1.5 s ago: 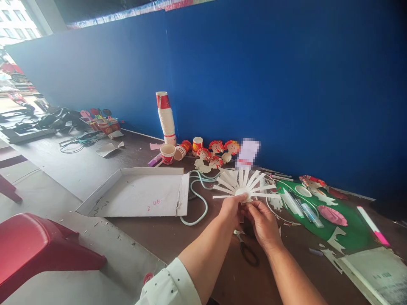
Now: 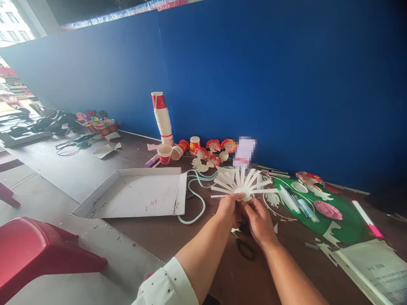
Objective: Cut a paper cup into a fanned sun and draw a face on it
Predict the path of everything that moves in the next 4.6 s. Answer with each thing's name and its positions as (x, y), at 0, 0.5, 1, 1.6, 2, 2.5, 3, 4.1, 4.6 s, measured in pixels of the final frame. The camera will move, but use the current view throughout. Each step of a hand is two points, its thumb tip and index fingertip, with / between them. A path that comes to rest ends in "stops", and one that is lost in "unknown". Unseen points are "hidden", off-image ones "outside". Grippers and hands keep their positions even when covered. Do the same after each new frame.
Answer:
right hand: (242, 202)/(241, 204) (241, 203)/(242, 204) (250, 198)/(248, 202) (247, 198)/(243, 198) (245, 199)/(242, 202) (240, 200)/(239, 201) (249, 197)/(245, 198) (241, 200)/(241, 204) (251, 196)/(246, 196)

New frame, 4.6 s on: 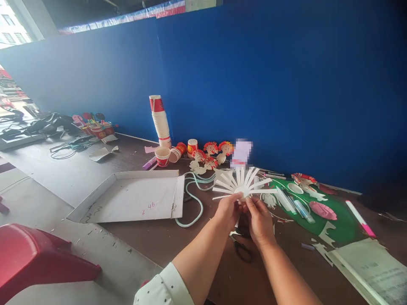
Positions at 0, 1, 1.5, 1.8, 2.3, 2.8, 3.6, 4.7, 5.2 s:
white paper cup cut into a fanned sun: (242, 191) (236, 191) (235, 192) (235, 192) (234, 192) (239, 190) (238, 192) (233, 189) (241, 189)
right hand: (248, 198)/(243, 198) (245, 199)/(240, 202) (240, 200)/(237, 200) (239, 201)/(236, 201) (238, 201)/(235, 204) (247, 196)/(246, 199) (247, 197)/(247, 200) (241, 198)/(241, 200) (247, 197)/(246, 199)

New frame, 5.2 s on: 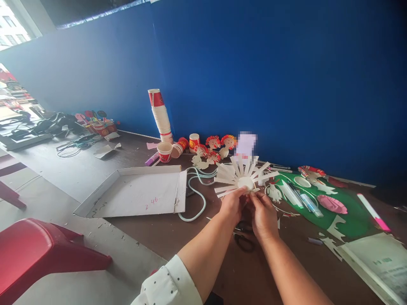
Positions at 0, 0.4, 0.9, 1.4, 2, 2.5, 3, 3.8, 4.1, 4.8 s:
white paper cup cut into a fanned sun: (245, 183) (245, 183) (245, 185) (244, 184) (245, 186) (245, 185) (248, 184) (252, 185) stops
right hand: (251, 192)/(250, 194) (250, 192)/(247, 193) (245, 194)/(242, 198) (245, 195)/(240, 195) (243, 196)/(243, 202) (244, 194)/(242, 202) (245, 193)/(243, 191) (248, 193)/(245, 196) (248, 193)/(243, 193) (249, 193)/(246, 197)

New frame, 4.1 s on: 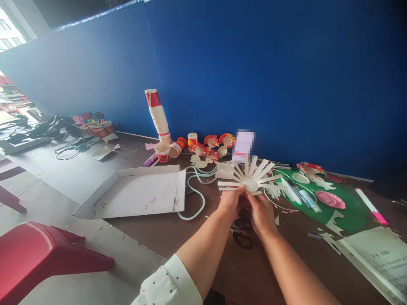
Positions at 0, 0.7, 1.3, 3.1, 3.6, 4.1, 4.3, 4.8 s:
white paper cup cut into a fanned sun: (251, 183) (251, 185) (249, 182) (238, 184) (243, 184) (243, 185) (243, 184) (251, 185)
right hand: (247, 191)/(242, 191) (247, 190)/(245, 195) (250, 190)/(249, 197) (244, 192)/(248, 202) (249, 190)/(249, 195) (249, 191)/(249, 198) (250, 190)/(249, 195) (258, 190)/(257, 194)

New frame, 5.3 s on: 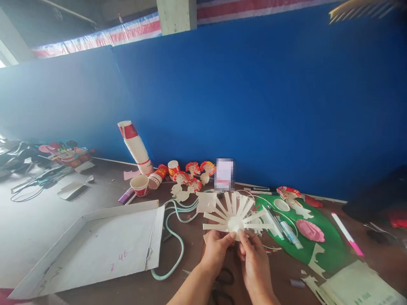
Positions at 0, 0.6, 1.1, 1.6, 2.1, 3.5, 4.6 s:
white paper cup cut into a fanned sun: (235, 225) (237, 221) (236, 222) (235, 221) (234, 222) (228, 227) (229, 240)
left hand: (236, 232)/(236, 241) (241, 228)/(241, 232) (238, 228)/(241, 234) (236, 227)/(239, 232) (236, 229)/(231, 232) (235, 228)/(230, 222) (235, 265)/(237, 263)
right hand: (241, 231)/(240, 234) (243, 231)/(242, 234) (241, 230)/(240, 236) (239, 230)/(236, 231) (239, 232)/(237, 231) (236, 232)/(239, 237) (257, 247)/(256, 251)

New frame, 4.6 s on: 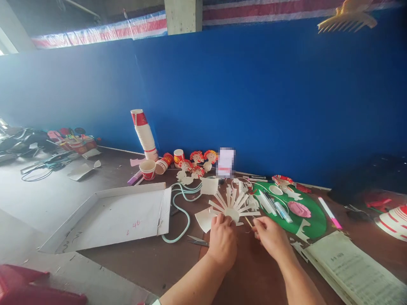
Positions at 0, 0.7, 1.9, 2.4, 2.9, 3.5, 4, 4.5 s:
white paper cup cut into a fanned sun: (231, 213) (233, 213) (238, 216) (239, 215) (238, 216) stops
black and grey pen: (270, 202) (270, 202) (269, 208) (268, 218) (271, 218) (274, 216) (277, 216) (284, 228)
left hand: (236, 232)/(237, 231) (234, 233)/(238, 226) (240, 238)/(244, 228) (246, 236)/(244, 221) (249, 239)/(246, 226) (247, 236)/(245, 223) (243, 238)/(241, 231) (244, 242)/(241, 223)
right hand: (254, 220)/(254, 223) (257, 229)/(257, 234) (268, 209)/(272, 198) (269, 217)/(264, 207) unknown

